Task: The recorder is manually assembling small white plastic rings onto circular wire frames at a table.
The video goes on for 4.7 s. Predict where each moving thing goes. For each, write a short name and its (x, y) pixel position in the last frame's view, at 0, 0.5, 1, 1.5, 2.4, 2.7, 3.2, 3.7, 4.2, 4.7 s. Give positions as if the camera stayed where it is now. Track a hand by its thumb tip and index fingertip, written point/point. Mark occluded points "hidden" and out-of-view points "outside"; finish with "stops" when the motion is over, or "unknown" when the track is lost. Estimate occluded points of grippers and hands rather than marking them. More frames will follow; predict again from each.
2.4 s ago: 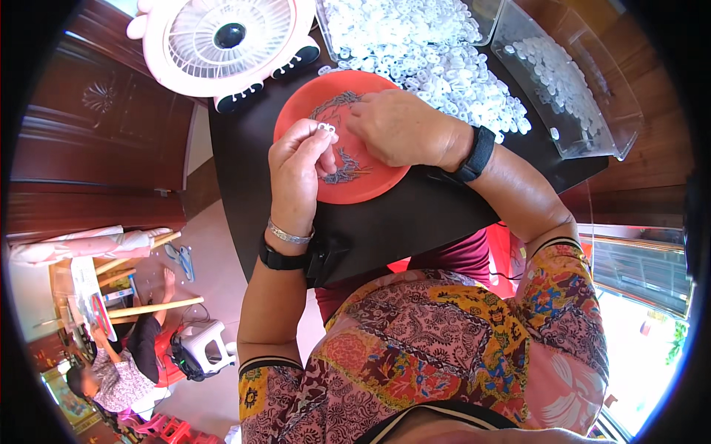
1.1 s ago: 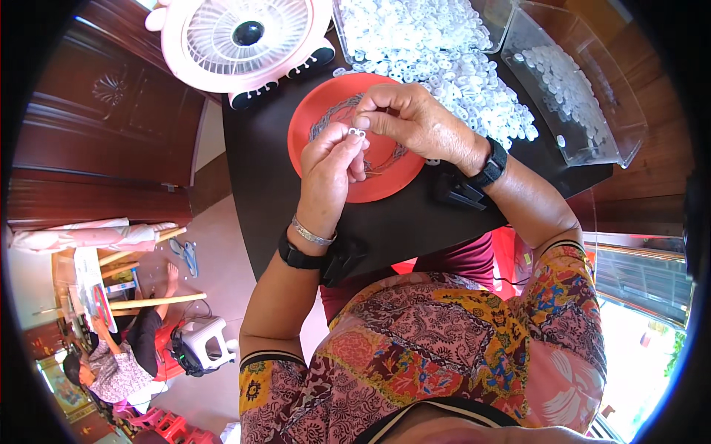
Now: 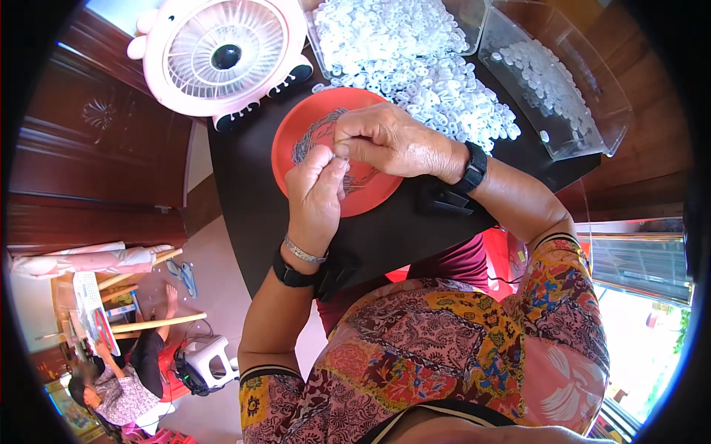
small white plastic two-hole piece: hidden (331, 148) (341, 155) (323, 148) (316, 147) (330, 152) (321, 148) (328, 150) stops
thin metal pin: hidden (336, 143) (344, 150) (326, 141) (319, 141) (320, 141) (324, 141) (330, 145) hidden hidden
small white plastic oval cover: hidden hidden hidden (365, 93) (332, 147) (331, 139) (338, 137) (334, 134) (334, 141) (328, 144)
left hand: (338, 157)/(340, 173) (330, 151)/(337, 165) (336, 156)/(345, 171) (320, 148)/(334, 160) (311, 150)/(328, 155) (322, 153)/(337, 159) (317, 150)/(333, 156) (326, 153)/(331, 162) (330, 154)/(334, 165) (325, 153)/(337, 162)
right hand: (342, 150)/(347, 149) (392, 76)/(390, 72) (394, 87)/(395, 85) (371, 92)/(360, 86) (341, 148)/(322, 141) (339, 139)/(323, 132) (345, 139)/(339, 134) (343, 130)/(332, 127) (341, 141)/(333, 135) (341, 152)/(329, 142)

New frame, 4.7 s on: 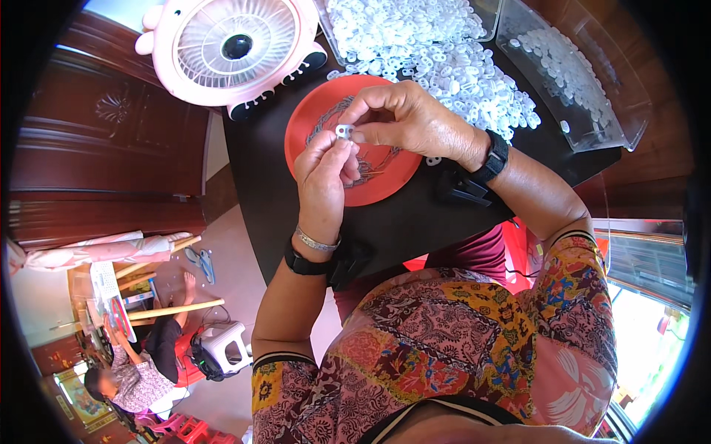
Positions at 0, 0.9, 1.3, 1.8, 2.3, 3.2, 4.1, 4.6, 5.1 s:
small white plastic two-hole piece: hidden hidden hidden hidden hidden hidden (365, 146) (351, 137) (344, 132)
left hand: (341, 140)/(354, 149) (334, 136)/(356, 139) (335, 140)/(357, 147) (320, 137)/(344, 143) (323, 135)/(343, 144) (331, 135)/(350, 143) (364, 146)/(370, 152) (349, 142)/(358, 151) (344, 136)/(352, 142)
right hand: (357, 139)/(346, 129) (356, 156)/(344, 132) (356, 153)/(351, 141) (378, 90)/(372, 74) (424, 42)/(419, 35) (408, 64)/(410, 61) (356, 139)/(369, 128) (395, 144)/(392, 131) (376, 128)/(373, 125)

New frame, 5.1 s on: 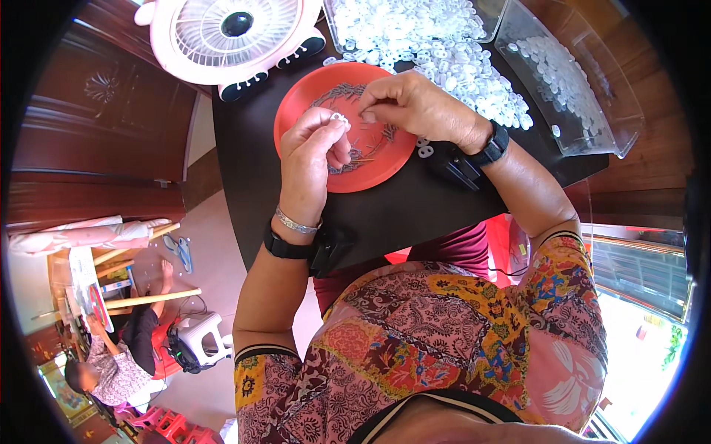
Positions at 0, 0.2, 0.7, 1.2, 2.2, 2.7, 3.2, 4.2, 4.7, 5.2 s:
thin metal pin: (360, 121) (356, 110) (351, 113) (351, 111) (343, 113) (340, 114) (343, 115) (340, 114) stops
left hand: (338, 121)/(346, 128) (336, 121)/(345, 128) (343, 125)/(354, 132) (341, 123)/(347, 134) (351, 131)/(351, 147) (329, 121)/(341, 134) (333, 122)/(343, 136) (338, 123)/(352, 128) (327, 122)/(342, 126) (328, 123)/(342, 128)
right hand: (370, 116)/(367, 114) (364, 110)/(360, 112) (359, 112)/(345, 102) (355, 104)/(353, 112) (351, 123)/(362, 130) (416, 65)/(415, 64) (417, 75)/(414, 71) (357, 114)/(339, 106) (359, 118)/(353, 113) (359, 107)/(346, 98)

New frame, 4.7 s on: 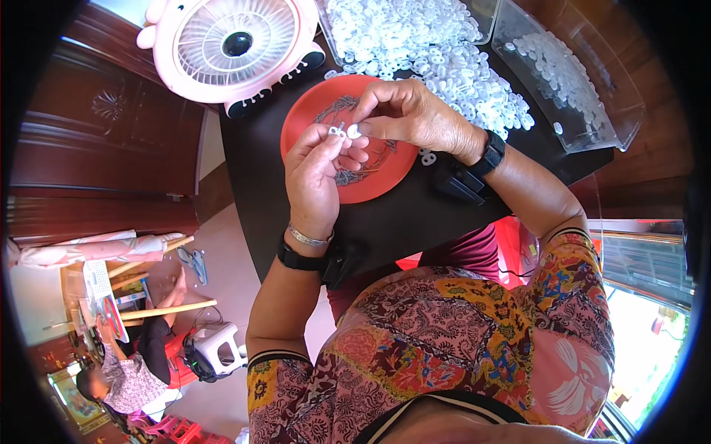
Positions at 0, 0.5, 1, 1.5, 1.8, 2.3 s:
small white plastic oval cover: (354, 131) (352, 116) (351, 121) (349, 125) (343, 130) (347, 135)
right hand: (362, 131)/(355, 125) (361, 120)/(348, 112) (359, 122)/(348, 117) (358, 129)/(347, 123) (354, 140)/(346, 130) (357, 155)/(343, 132)

